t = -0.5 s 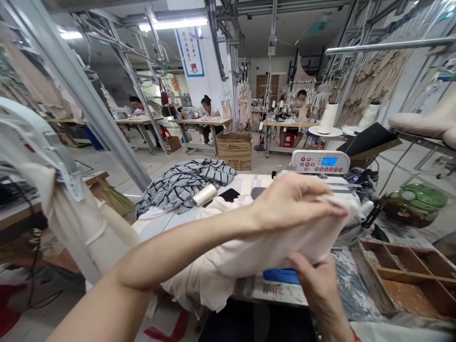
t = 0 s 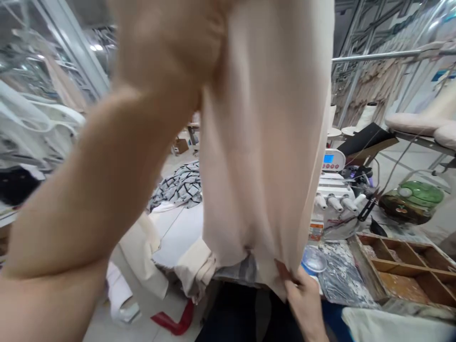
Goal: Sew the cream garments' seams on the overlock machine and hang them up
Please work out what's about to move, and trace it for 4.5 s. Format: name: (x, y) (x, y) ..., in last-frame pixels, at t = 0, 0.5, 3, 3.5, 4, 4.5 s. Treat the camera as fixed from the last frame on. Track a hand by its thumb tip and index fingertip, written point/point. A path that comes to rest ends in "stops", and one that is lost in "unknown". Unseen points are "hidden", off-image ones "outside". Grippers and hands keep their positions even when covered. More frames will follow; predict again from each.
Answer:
plain cream garment: (260, 161) (238, 233) (226, 228) (227, 231) stops
small white label: hidden hidden hidden hidden (272, 247) (264, 266)
right hand: (286, 261)/(284, 265) (288, 232)/(287, 236) unknown

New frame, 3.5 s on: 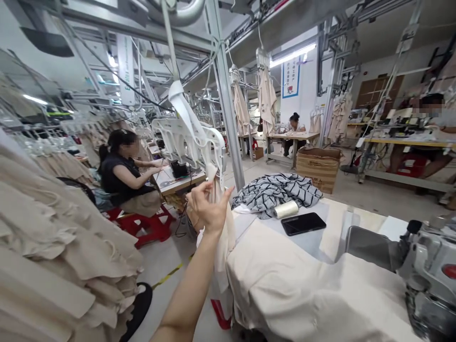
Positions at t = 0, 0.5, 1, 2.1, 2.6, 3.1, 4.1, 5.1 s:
plain cream garment: (313, 290) (313, 290) (313, 290) (313, 290) (313, 290) (313, 290) (331, 317) (326, 339)
left hand: (224, 188)/(213, 188) outside outside outside (414, 340)/outside (415, 335)/(400, 314) outside/(326, 315) (303, 330)/(301, 320)

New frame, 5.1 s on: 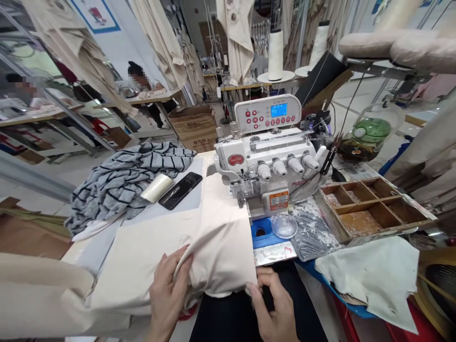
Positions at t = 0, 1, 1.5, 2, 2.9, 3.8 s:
plain cream garment: (199, 247) (206, 228) (207, 201) (202, 213) (207, 200) (213, 200)
left hand: (190, 257)/(191, 251) (183, 205)/(188, 210) (214, 139)/(211, 151) (164, 222)/(171, 214) (236, 208)/(240, 208) (239, 214)/(249, 209)

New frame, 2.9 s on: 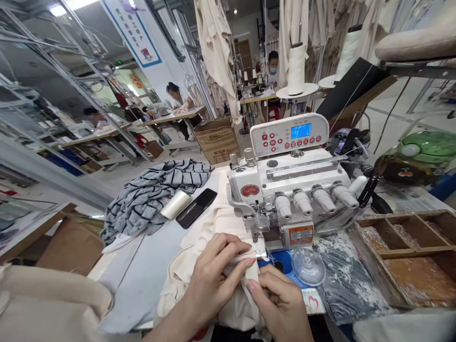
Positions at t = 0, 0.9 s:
left hand: (247, 253)/(251, 254) (250, 262)/(261, 256)
right hand: (248, 281)/(247, 302) (260, 287)/(265, 319)

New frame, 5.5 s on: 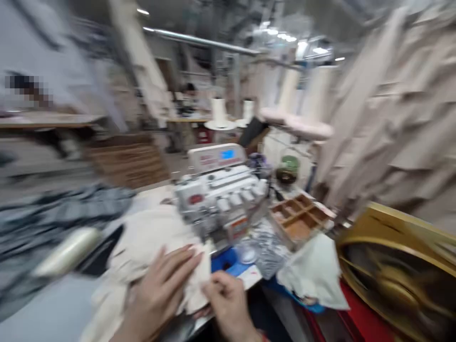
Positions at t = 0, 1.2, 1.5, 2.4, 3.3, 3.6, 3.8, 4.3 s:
plain cream garment: (153, 247) (139, 235) (139, 232) (105, 253) hidden hidden hidden hidden
left hand: (172, 276)/(196, 259) (175, 248)/(192, 245) (169, 246)/(193, 244) (141, 267)/(170, 258) unknown
right hand: (228, 270)/(223, 281) (216, 242)/(197, 242) (217, 240)/(198, 241) (198, 245)/(175, 251) unknown

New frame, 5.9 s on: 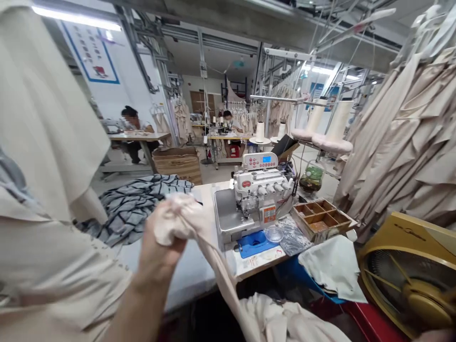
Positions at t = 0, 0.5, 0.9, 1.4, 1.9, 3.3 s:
cream garment with printed lettering: (246, 309) (263, 309) (262, 303) (269, 306) (268, 311) (261, 317)
left hand: (173, 196)/(177, 196) (262, 290)/(271, 281) (275, 338)/(272, 294) (287, 311)/(285, 330) (277, 324)/(277, 341) (276, 330)/outside

